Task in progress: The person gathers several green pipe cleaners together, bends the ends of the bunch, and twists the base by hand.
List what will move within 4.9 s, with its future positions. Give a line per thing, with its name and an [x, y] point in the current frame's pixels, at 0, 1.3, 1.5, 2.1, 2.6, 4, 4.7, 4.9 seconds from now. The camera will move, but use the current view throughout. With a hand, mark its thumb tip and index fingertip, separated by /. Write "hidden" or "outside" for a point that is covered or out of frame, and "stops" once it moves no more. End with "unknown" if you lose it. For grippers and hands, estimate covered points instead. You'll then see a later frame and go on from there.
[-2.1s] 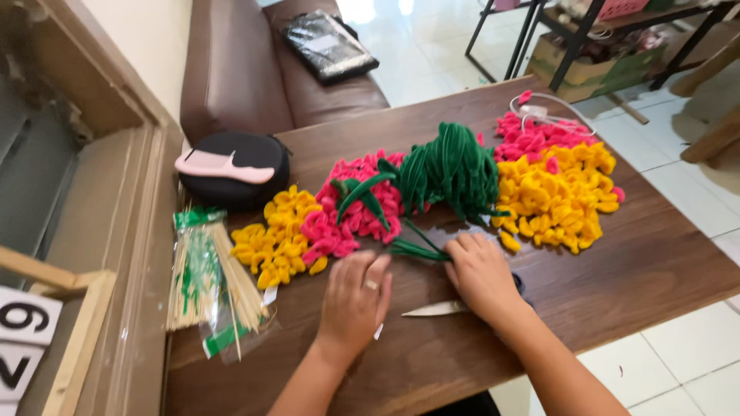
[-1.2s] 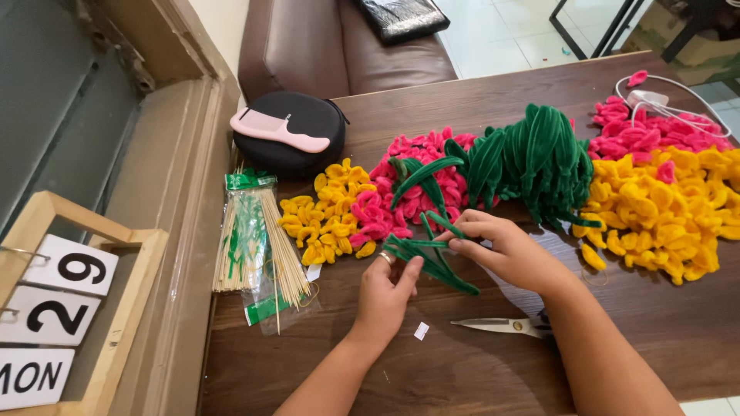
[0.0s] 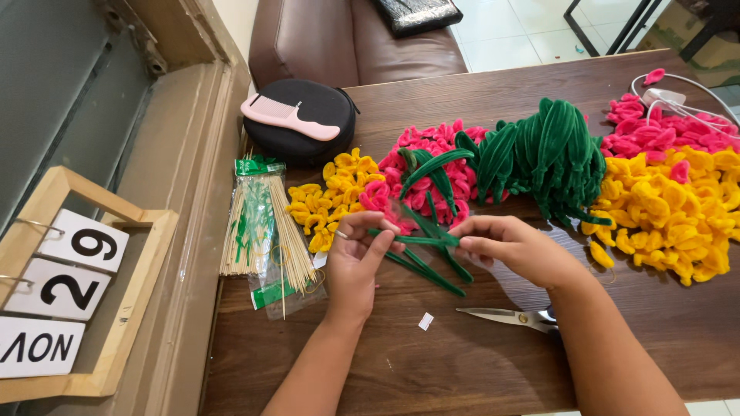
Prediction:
bunch of green pipe cleaners: [419, 237] [436, 255] [430, 264] [410, 259] [373, 252] [371, 257] [388, 261] [388, 262]
left hand: [389, 231]/[379, 217] [428, 255]/[434, 248] [441, 266]/[439, 262] [431, 260]/[443, 261] [407, 240]/[402, 236] [406, 240]/[403, 235] [425, 246]/[420, 243] [426, 246]/[421, 243]
right hand: [461, 243]/[451, 243] [448, 255]/[446, 245] [444, 260]/[443, 253] [444, 250]/[442, 240] [459, 259]/[463, 259] [455, 234]/[461, 225] [462, 212]/[465, 208] [456, 217]/[457, 210]

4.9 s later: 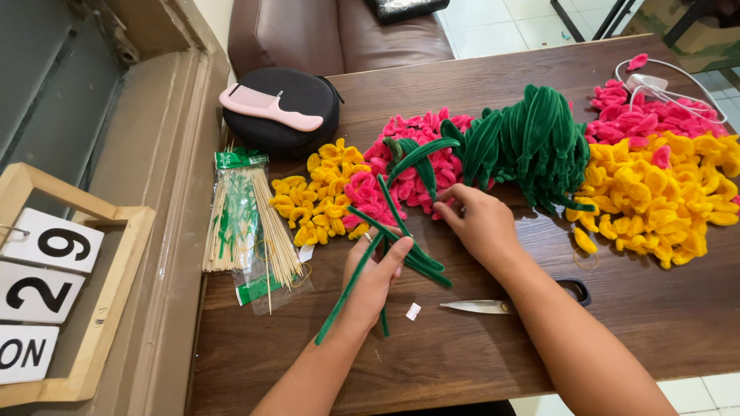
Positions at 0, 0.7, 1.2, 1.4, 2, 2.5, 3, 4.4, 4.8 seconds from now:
bunch of green pipe cleaners: [372, 254] [356, 250] [359, 255] [364, 259] [361, 263] [348, 252] [381, 258] [420, 236] [411, 242]
left hand: [410, 237]/[405, 234] [391, 226]/[385, 226] [399, 229]/[397, 225] [402, 232]/[400, 227] [398, 230]/[397, 218] [372, 226]/[376, 206] [429, 261]/[401, 213] [433, 263]/[426, 231] [439, 265]/[424, 217]
right hand: [441, 207]/[441, 200] [416, 252]/[419, 245] [428, 234]/[423, 230] [421, 254]/[422, 248] [447, 203]/[446, 196] [452, 203]/[456, 195] [414, 275]/[403, 266] [425, 238]/[430, 229] [411, 249]/[418, 242]

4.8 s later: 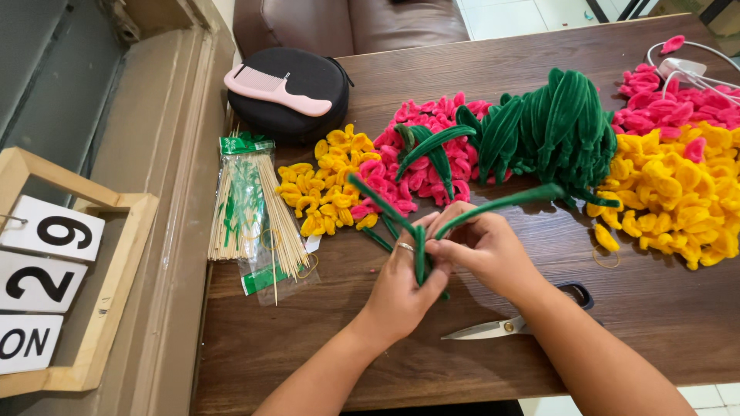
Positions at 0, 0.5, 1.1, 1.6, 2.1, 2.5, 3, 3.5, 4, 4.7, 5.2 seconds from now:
bunch of green pipe cleaners: [422, 237] [442, 238] [455, 225] [464, 221] [334, 217] [311, 190] [297, 191] [299, 192] [366, 200] [359, 206] [355, 208]
folded green pipe cleaner: [379, 236] [379, 236] [379, 236] [379, 236] [379, 236] [379, 236] [404, 262] [402, 265] [393, 222] [401, 222] [437, 222]
left hand: [451, 262]/[437, 211] [438, 262]/[440, 250] [439, 255]/[446, 259] [438, 256]/[451, 260] [325, 211]/[360, 211] [315, 210]/[342, 203] [301, 210]/[329, 200] [305, 210]/[332, 203] [371, 218]/[386, 220] [376, 220]/[393, 213] [371, 215]/[386, 214]
right hand: [422, 245]/[429, 237] [444, 229]/[454, 228] [459, 213]/[472, 209] [480, 191]/[496, 188] [431, 232]/[432, 227] [408, 301]/[383, 298] [437, 282]/[445, 268] [448, 276]/[450, 266] [428, 246]/[429, 226] [434, 238]/[431, 232] [451, 219]/[449, 212]

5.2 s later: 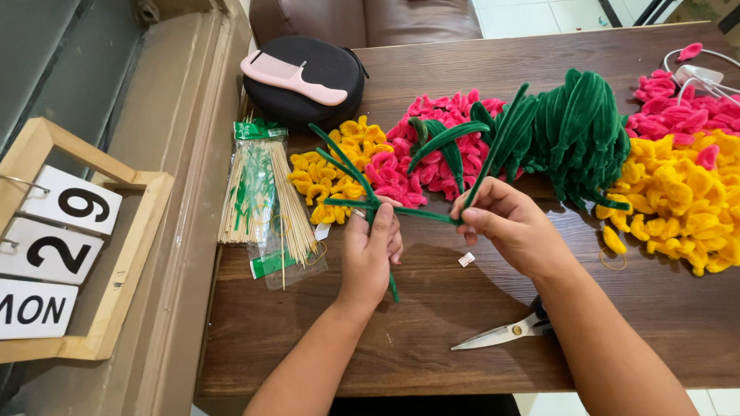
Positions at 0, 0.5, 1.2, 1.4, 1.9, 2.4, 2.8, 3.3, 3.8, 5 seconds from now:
bunch of green pipe cleaners: [370, 199] [367, 195] [318, 193] [327, 192] [348, 199] [375, 197] [371, 196] [399, 197] [432, 215] [451, 223]
folded green pipe cleaner: [456, 215] [482, 209] [458, 236] [459, 235] [445, 266] [457, 259] [468, 258] [455, 257] hidden hidden
left hand: [386, 207]/[400, 207] [349, 201]/[398, 191] [305, 201]/[338, 174] [317, 201]/[348, 176] [345, 197]/[368, 181] [369, 204]/[397, 203] [371, 204]/[385, 189] [406, 216]/[404, 211] [432, 231]/[432, 230] [446, 243]/[443, 248]
right hand: [465, 215]/[463, 208] [494, 206]/[494, 200] [464, 242]/[464, 235] [466, 241]/[465, 232] [452, 274]/[452, 266] [462, 261]/[458, 251] [471, 252]/[467, 245] [461, 256]/[456, 246] [440, 237]/[443, 232] [465, 234]/[447, 220]

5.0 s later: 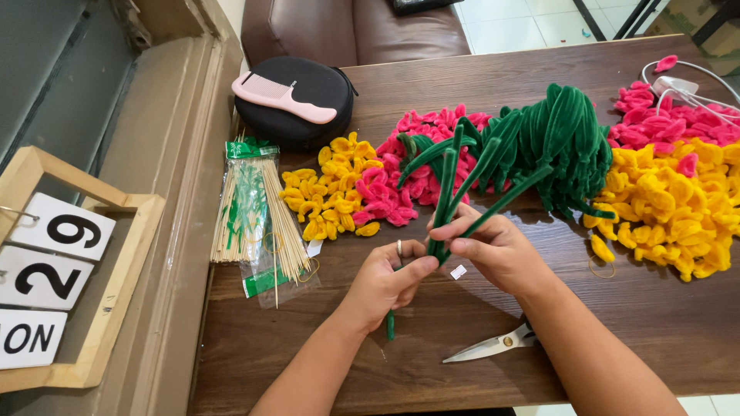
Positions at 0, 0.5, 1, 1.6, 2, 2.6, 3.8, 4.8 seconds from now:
bunch of green pipe cleaners: [439, 237] [437, 242] [439, 234] [459, 226] [446, 228] [451, 226] [453, 237] [458, 237]
left hand: [436, 257]/[433, 262] [439, 263]/[435, 268] [443, 256]/[441, 258] [433, 252]/[438, 250] [424, 246]/[432, 247] [430, 249]/[432, 259] [427, 256]/[433, 259] [431, 263]/[428, 262]
right hand: [454, 247]/[436, 234] [451, 252]/[449, 221] [434, 242]/[433, 230] [453, 218]/[450, 211] [441, 234]/[438, 220] [447, 227]/[446, 222] [437, 247]/[441, 241] [444, 250]/[442, 242]

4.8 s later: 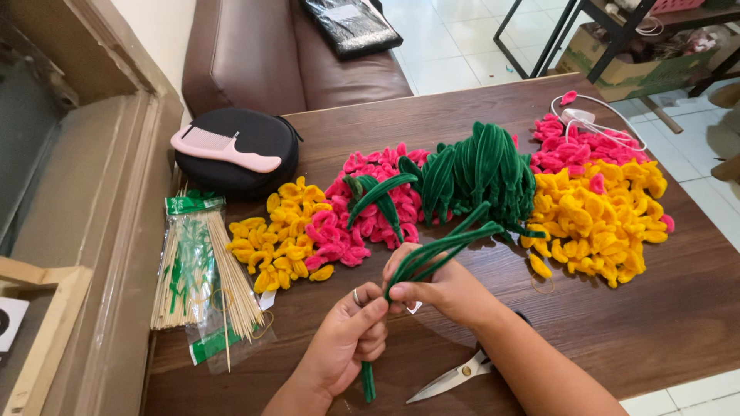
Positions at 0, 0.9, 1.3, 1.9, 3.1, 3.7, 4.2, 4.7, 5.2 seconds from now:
bunch of green pipe cleaners: [405, 275] [400, 274] [401, 274] [403, 276] [389, 268] [395, 265] [408, 268] [408, 268] [415, 269]
left hand: [383, 303]/[381, 302] [388, 300]/[385, 306] [389, 303]/[385, 307] [390, 299]/[389, 312] [386, 297]/[392, 304] [385, 293]/[391, 310] [384, 300]/[393, 310] [388, 302]/[395, 312] [386, 302]/[397, 315]
right hand: [390, 292]/[390, 282] [386, 293]/[395, 297] [386, 296]/[391, 298] [392, 295]/[396, 298] [385, 291]/[392, 285] [383, 290]/[382, 283] [385, 285]/[387, 284] [401, 264]/[400, 255] [439, 229]/[435, 221]

